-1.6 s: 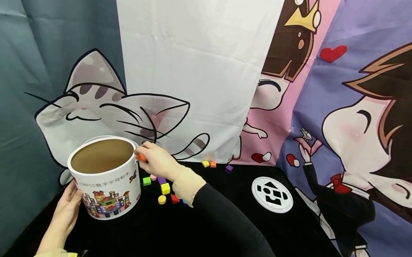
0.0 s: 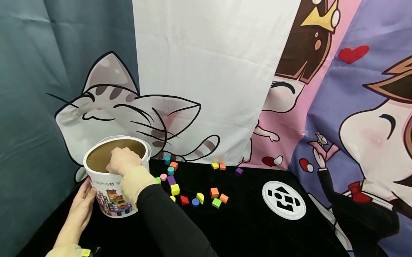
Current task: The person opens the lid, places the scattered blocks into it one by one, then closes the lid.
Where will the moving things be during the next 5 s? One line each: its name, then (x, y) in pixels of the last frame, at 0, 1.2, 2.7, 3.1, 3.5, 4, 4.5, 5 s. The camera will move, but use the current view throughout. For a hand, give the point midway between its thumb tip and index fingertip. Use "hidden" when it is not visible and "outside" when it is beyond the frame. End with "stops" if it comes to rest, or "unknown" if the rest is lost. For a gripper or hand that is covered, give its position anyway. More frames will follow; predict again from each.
purple block: (239, 171) (239, 171) hidden hidden hidden (235, 167) (215, 164) (179, 160)
right hand: (107, 164) (106, 157) (233, 172) (236, 174) (239, 179) (233, 173) (210, 167) (176, 163)

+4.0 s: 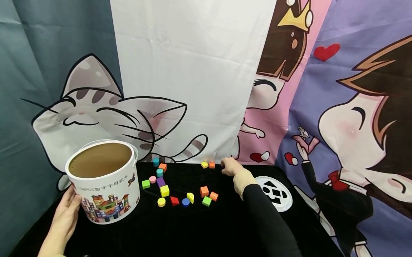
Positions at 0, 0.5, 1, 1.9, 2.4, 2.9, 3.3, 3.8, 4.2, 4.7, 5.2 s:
purple block: (223, 165) (202, 163) (166, 161) (109, 159) (104, 166) hidden hidden hidden hidden hidden hidden
right hand: (222, 171) (199, 166) (163, 164) (103, 162) (98, 168) (97, 169) (95, 169) (123, 157) (181, 175) (199, 193) (200, 196)

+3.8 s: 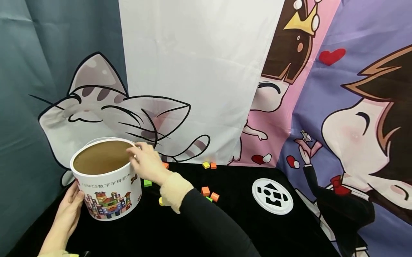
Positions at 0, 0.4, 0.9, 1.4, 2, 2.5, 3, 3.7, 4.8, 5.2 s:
orange cube block: (205, 191) (205, 191) (205, 191) (201, 189) (191, 162) (144, 147) (112, 153) (105, 156) hidden hidden
right hand: (127, 155) (183, 175) (200, 193) (201, 196) (190, 167) (141, 151) (108, 155) (103, 161) (104, 165) (103, 164)

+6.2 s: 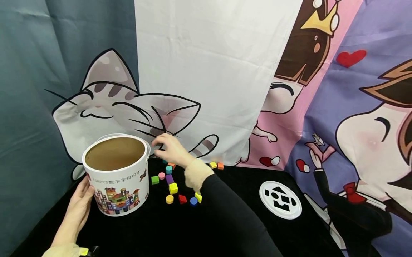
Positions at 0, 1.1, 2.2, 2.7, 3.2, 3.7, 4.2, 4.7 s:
orange block: hidden (222, 197) (221, 193) (207, 179) (156, 164) (121, 144) (116, 154) hidden
right hand: (152, 150) (220, 202) (220, 198) (202, 183) (150, 166) (114, 146) (111, 156) (109, 159)

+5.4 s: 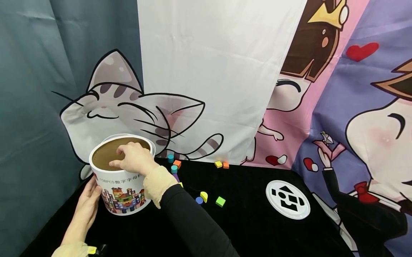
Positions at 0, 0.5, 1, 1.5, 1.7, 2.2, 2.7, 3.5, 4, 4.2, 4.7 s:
yellow block: (218, 164) (218, 164) (218, 164) (218, 164) (218, 164) (216, 164) (209, 160) (193, 152) (152, 149) (138, 146) (125, 159)
right hand: (109, 159) (119, 153) (184, 144) (213, 160) (217, 162) (216, 167) (216, 171) (189, 153) (146, 152) (131, 149) (118, 162)

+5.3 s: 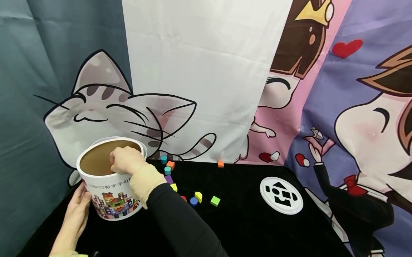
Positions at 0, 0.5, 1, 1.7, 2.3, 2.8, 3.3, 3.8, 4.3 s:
orange block: (221, 164) (221, 164) (221, 164) (220, 163) (219, 163) (216, 164) (211, 164) (206, 165) (182, 157)
right hand: (109, 169) (108, 164) (120, 153) (207, 161) (219, 165) (218, 169) (218, 173) (205, 169) (177, 162)

